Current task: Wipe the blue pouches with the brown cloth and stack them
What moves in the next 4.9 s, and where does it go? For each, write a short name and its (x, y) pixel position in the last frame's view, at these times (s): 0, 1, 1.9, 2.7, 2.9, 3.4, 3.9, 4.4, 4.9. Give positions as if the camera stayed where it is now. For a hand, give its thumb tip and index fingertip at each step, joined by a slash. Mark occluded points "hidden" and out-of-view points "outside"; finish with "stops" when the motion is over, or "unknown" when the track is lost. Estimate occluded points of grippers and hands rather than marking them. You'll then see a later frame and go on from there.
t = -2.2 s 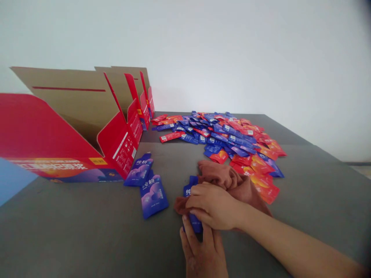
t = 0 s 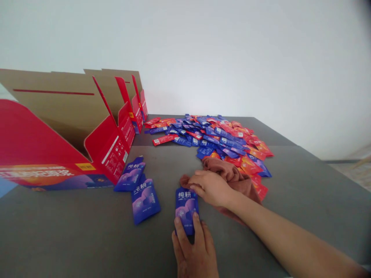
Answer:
brown cloth: (227, 176) (220, 183) (226, 177) (226, 177) (220, 183) (224, 177) (226, 175) (227, 176) (220, 182)
right hand: (191, 187)/(189, 189) (186, 211)/(182, 212) (190, 192)/(188, 193) (190, 194)/(187, 194) (187, 211)/(184, 211) (189, 199)/(185, 199) (191, 189)/(189, 189) (191, 190)/(189, 192) (187, 208)/(184, 208)

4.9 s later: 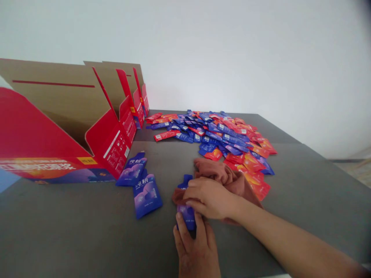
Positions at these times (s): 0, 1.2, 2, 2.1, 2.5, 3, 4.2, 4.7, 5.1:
brown cloth: (223, 178) (222, 180) (227, 173) (229, 172) (222, 179) (226, 175) (227, 174) (230, 173) (224, 176)
right hand: (189, 204)/(186, 204) (189, 209)/(186, 210) (191, 192)/(185, 193) (193, 186)/(188, 186) (189, 207)/(183, 208) (190, 203)/(187, 204) (191, 197)/(184, 196) (193, 186)/(189, 187) (189, 202)/(184, 203)

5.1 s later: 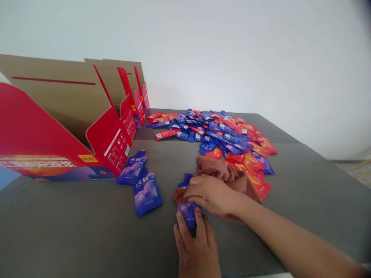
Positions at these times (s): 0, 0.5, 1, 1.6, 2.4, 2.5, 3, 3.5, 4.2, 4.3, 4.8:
right hand: (189, 201)/(185, 202) (190, 206)/(186, 207) (192, 191)/(187, 192) (193, 186)/(189, 186) (192, 198)/(187, 199) (192, 191)/(189, 192) (191, 199)/(187, 200) (190, 203)/(186, 203) (192, 193)/(190, 194) (193, 186)/(192, 188) (193, 188)/(192, 189)

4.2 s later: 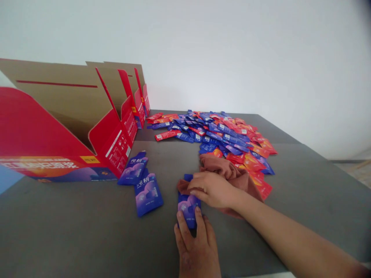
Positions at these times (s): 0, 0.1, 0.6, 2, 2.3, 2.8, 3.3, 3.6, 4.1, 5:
brown cloth: (227, 173) (229, 172) (228, 172) (229, 171) (224, 175) (223, 180) (227, 173) (225, 176) (223, 179) (230, 172)
right hand: (192, 193)/(190, 195) (193, 186)/(192, 188) (193, 189)/(192, 190) (194, 185)/(190, 186) (191, 197)/(186, 197) (191, 209)/(187, 211) (192, 195)/(190, 196) (191, 198)/(188, 199) (190, 207)/(187, 207) (193, 187)/(190, 188)

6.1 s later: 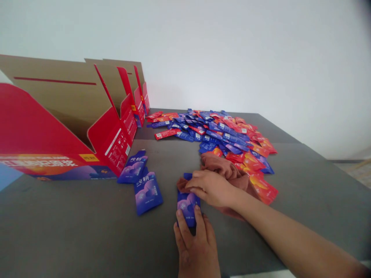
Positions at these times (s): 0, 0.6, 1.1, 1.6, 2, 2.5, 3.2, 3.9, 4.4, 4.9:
right hand: (191, 191)/(185, 192) (192, 187)/(187, 187) (190, 193)/(185, 194) (189, 201)/(182, 202) (192, 185)/(186, 185) (193, 182)/(189, 184) (192, 183)/(189, 184) (193, 184)/(188, 184) (192, 184)/(188, 184) (189, 194)/(183, 194)

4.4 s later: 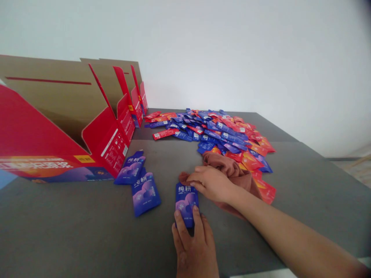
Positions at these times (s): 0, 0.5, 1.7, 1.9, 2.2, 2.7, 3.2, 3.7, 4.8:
brown cloth: (228, 171) (223, 173) (221, 177) (225, 172) (223, 173) (226, 171) (225, 171) (222, 174) (226, 172)
right hand: (191, 184)/(187, 185) (187, 195)/(181, 195) (187, 203)/(181, 203) (189, 190)/(183, 191) (187, 199)/(181, 198) (189, 188)/(184, 188) (189, 191)/(184, 191) (188, 198)/(184, 199) (190, 190)/(186, 190)

